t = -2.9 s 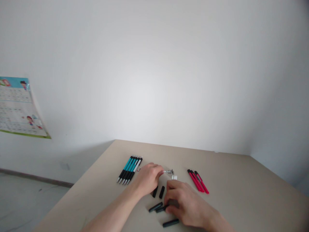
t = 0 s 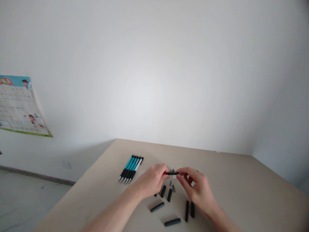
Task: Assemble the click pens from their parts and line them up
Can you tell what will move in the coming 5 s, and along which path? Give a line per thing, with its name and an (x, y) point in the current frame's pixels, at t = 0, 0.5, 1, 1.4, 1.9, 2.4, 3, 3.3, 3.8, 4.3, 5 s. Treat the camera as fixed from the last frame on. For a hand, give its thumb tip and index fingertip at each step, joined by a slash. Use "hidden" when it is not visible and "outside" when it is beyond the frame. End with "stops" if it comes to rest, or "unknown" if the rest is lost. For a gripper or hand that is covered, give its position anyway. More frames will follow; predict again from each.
right hand: (178, 175)/(176, 175) (176, 176)/(177, 182) (175, 177)/(175, 182) (175, 176)/(182, 189) (176, 174)/(183, 187) (176, 176)/(182, 188) stops

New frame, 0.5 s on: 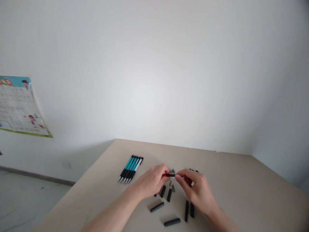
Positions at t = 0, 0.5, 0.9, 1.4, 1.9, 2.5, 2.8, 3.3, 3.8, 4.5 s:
right hand: (176, 176)/(177, 182) (175, 177)/(175, 182) (175, 176)/(182, 189) (176, 174)/(183, 187) (175, 176)/(182, 188) stops

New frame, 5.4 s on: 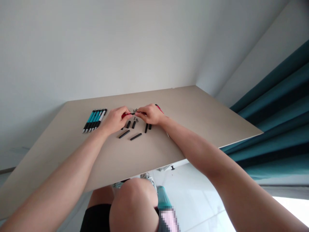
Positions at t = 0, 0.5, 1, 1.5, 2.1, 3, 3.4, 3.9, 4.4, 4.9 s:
slim black pen tube: (133, 113) (133, 113) (132, 113) (132, 113) (133, 110) (129, 107) (130, 108) stops
left hand: (131, 115)/(129, 116) (131, 115)/(129, 116) (131, 115)/(129, 118) (129, 114)/(132, 116) (128, 110)/(133, 111) (124, 110)/(129, 109) stops
right hand: (135, 114)/(140, 118) (135, 114)/(140, 118) (135, 112)/(141, 118) (134, 110)/(143, 118) (138, 107)/(144, 116) (143, 113)/(140, 115) (143, 113)/(141, 115) (143, 114)/(142, 116) (139, 122)/(133, 124) (136, 126)/(132, 126)

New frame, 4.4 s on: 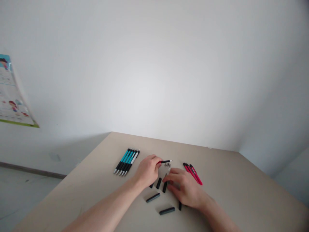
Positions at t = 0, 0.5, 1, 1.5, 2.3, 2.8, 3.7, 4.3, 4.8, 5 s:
red pen barrel with refill: (159, 162) (159, 162) (159, 162) (159, 160) (160, 162) (161, 164) (164, 169) (164, 166) stops
black rubber grip sleeve: (165, 186) (165, 187) (164, 188) (165, 176) (179, 161) (180, 161) (170, 170) (168, 166) stops
left hand: (158, 163)/(164, 164) (158, 163)/(164, 164) (158, 163)/(164, 164) (158, 161)/(163, 162) (160, 162)/(165, 163) (160, 164)/(165, 167) (166, 169)/(170, 169) (165, 166)/(168, 165) stops
right hand: (172, 185)/(165, 184) (168, 190)/(163, 187) (162, 191)/(159, 190) (168, 178)/(166, 179) (179, 160)/(177, 161) (180, 163)/(176, 161) (174, 170)/(171, 172) (172, 164)/(169, 166) (174, 165)/(173, 168) (173, 165)/(173, 170)

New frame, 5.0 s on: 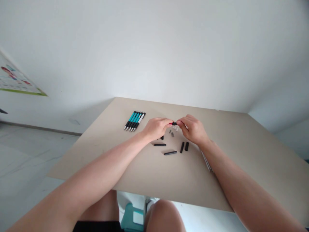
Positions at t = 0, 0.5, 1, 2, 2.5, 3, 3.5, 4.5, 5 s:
red pen barrel with refill: (170, 124) (170, 125) (168, 125) (168, 124) (162, 117) (166, 121) (168, 125) (163, 123) (163, 123)
black rubber grip sleeve: (174, 123) (174, 125) (173, 125) (171, 125) (168, 116) (171, 120) (172, 124) (167, 122) (167, 122)
left hand: (171, 124)/(174, 123) (171, 125)/(174, 124) (169, 123)/(169, 127) (168, 122)/(167, 127) (165, 118)/(168, 115) (168, 121)/(169, 123) (170, 124)/(167, 129) (164, 122)/(162, 127) (164, 123)/(162, 127)
right hand: (178, 122)/(177, 126) (179, 124)/(177, 129) (176, 126)/(177, 133) (174, 124)/(178, 134) (182, 121)/(181, 124) (180, 123)/(178, 122) (177, 125)/(174, 125) (180, 126)/(178, 128) (187, 142)/(180, 143)

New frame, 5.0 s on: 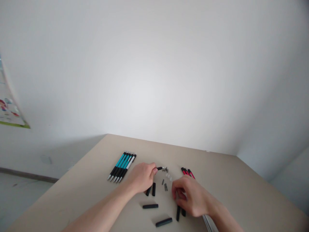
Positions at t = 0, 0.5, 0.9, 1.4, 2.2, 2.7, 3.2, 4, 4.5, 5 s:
slim black pen tube: (178, 212) (171, 206) stops
small silver pen tip: hidden hidden (168, 175) (168, 172) (168, 169) (167, 170) (167, 170) hidden hidden hidden
left hand: (155, 169)/(154, 175) (155, 169)/(153, 175) (156, 169)/(154, 175) (155, 169)/(153, 175) (159, 170)/(158, 176) (159, 172)/(159, 176) (159, 171)/(159, 176) (161, 171)/(161, 175) stops
right hand: (183, 200)/(175, 202) (186, 194)/(178, 197) (175, 177)/(172, 176) (172, 171)/(168, 173) (171, 168)/(170, 168) (169, 170)/(167, 171) (168, 169)/(167, 174) (168, 169)/(172, 182) stops

